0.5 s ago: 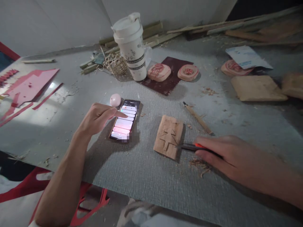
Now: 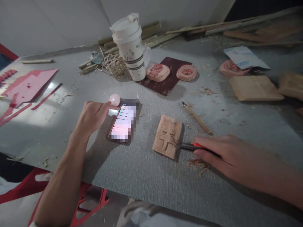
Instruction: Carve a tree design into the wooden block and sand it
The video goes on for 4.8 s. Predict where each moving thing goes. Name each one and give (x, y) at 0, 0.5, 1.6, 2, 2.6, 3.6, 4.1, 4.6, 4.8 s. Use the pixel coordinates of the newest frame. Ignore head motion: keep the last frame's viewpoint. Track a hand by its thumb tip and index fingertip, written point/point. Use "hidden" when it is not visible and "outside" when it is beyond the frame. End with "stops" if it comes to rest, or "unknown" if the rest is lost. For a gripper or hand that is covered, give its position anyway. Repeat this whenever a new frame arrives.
wooden block with carved tree: (168, 137) (168, 137) (168, 137) (168, 137) (181, 140) (191, 144) (187, 145) (195, 147) (189, 149)
red utility knife: (194, 147) (194, 146) (190, 147) (190, 147) (230, 127) (224, 128) (211, 135) (217, 137) (219, 132)
left hand: (109, 103)/(115, 113) (108, 98)/(118, 103) (135, 113)/(120, 89) (134, 116)/(126, 97) (193, 159)/(195, 106) (194, 129)/(190, 132) (193, 124)/(181, 139) (204, 137)/(193, 133) (199, 129)/(193, 124)
right hand: (192, 151)/(202, 160) (193, 151)/(202, 159) (192, 150)/(200, 158) (193, 150)/(202, 158) (227, 119)/(227, 137) (204, 127)/(204, 129) (195, 130)/(197, 138) (198, 137)/(197, 140) (202, 131)/(205, 138)

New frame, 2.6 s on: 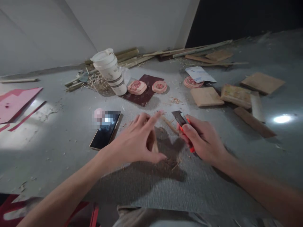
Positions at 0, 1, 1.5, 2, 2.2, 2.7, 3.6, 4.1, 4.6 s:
wooden block with carved tree: (153, 143) (158, 144) (157, 146) (160, 147) (156, 149) (151, 145) (149, 143) (151, 145) (163, 149)
red utility knife: (184, 128) (182, 129) (177, 136) (180, 137) (180, 132) (181, 125) (170, 135) (175, 131) (181, 129)
left hand: (164, 158)/(163, 114) (159, 133)/(160, 136) (159, 128)/(155, 142) (163, 137)/(162, 136) (160, 132)/(163, 129) (162, 134)/(162, 129) (164, 135)/(155, 126) (165, 137)/(157, 124) (135, 136)/(129, 120)
right hand: (179, 122)/(185, 135) (168, 130)/(171, 131) (164, 133)/(169, 140) (167, 139)/(168, 142) (168, 133)/(173, 139) (177, 125)/(177, 137) (171, 137)/(168, 134) (170, 135)/(168, 130) (171, 135)/(179, 141)

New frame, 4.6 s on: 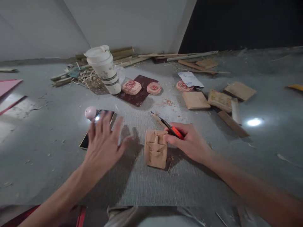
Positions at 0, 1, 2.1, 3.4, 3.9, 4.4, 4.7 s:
wooden block with carved tree: (156, 149) hidden (148, 133) (133, 105) (136, 98) (139, 93) (139, 93)
red utility knife: (173, 130) hidden (168, 115) (153, 98) (155, 93) (156, 88) hidden
left hand: (129, 136)/(123, 120) (104, 132)/(92, 118) (153, 130)/(151, 121) (135, 101)/(132, 95) unknown

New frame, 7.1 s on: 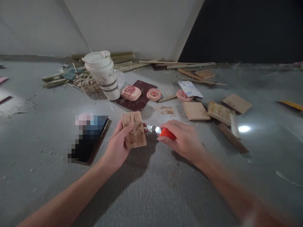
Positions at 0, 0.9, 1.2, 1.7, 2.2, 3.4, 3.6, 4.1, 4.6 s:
red utility knife: (163, 132) (171, 127) (170, 127) (170, 127) (170, 128) (162, 140) (161, 141) (160, 142) (159, 143)
left hand: (135, 124)/(135, 117) (134, 123)/(137, 119) (135, 122)/(136, 120) (134, 121)/(135, 120) (133, 121)/(135, 121) (145, 134)/(137, 123) (146, 140)/(136, 122) (146, 142)/(135, 121) (148, 142)/(138, 123)
right hand: (157, 139)/(161, 134) (165, 128)/(167, 133) (164, 128)/(166, 133) (164, 128)/(166, 133) (164, 128)/(168, 133) (156, 143)/(163, 142) (155, 145)/(161, 143) (154, 146)/(163, 146) (153, 146)/(163, 147)

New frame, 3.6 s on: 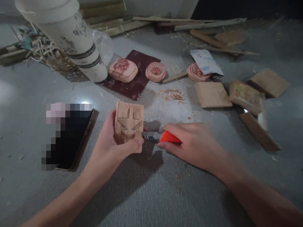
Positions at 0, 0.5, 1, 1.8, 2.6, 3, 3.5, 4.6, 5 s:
left hand: (144, 139)/(131, 113) (145, 141)/(130, 111) (147, 141)/(133, 116) (149, 136)/(132, 120) (149, 140)/(132, 112) (150, 142)/(132, 107) (151, 140)/(134, 114) (150, 139)/(131, 109) (152, 143)/(134, 108)
right hand: (157, 143)/(165, 138) (155, 144)/(167, 142) (154, 145)/(167, 144) (154, 143)/(170, 145) (155, 146)/(169, 146) (155, 146)/(170, 146) stops

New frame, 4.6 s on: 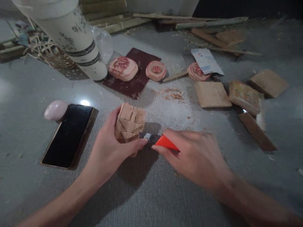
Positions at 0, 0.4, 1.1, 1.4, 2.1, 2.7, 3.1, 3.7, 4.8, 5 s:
wooden block with carved tree: (130, 125) (132, 126) (131, 124) (132, 126) (134, 127) (134, 123) (136, 122) (138, 123) stops
red utility knife: (161, 141) (163, 141) (163, 134) (172, 122) (170, 125) (169, 129) (171, 142) (169, 147) (168, 148) (168, 149)
left hand: (150, 138)/(131, 108) (152, 142)/(134, 107) (145, 133)/(135, 110) (139, 136)/(136, 109) (129, 131)/(136, 109) (152, 150)/(141, 113) (152, 151)/(140, 114) (155, 152)/(140, 111) (160, 153)/(145, 123) (158, 154)/(144, 121)
right hand: (154, 145)/(170, 148) (156, 145)/(170, 146) (155, 138)/(166, 137) (164, 126)/(173, 127) (162, 129)/(170, 131) (164, 135)/(171, 136) (170, 147)/(176, 149) (169, 150)/(175, 153) (169, 152)/(173, 153) (170, 153)/(173, 154)

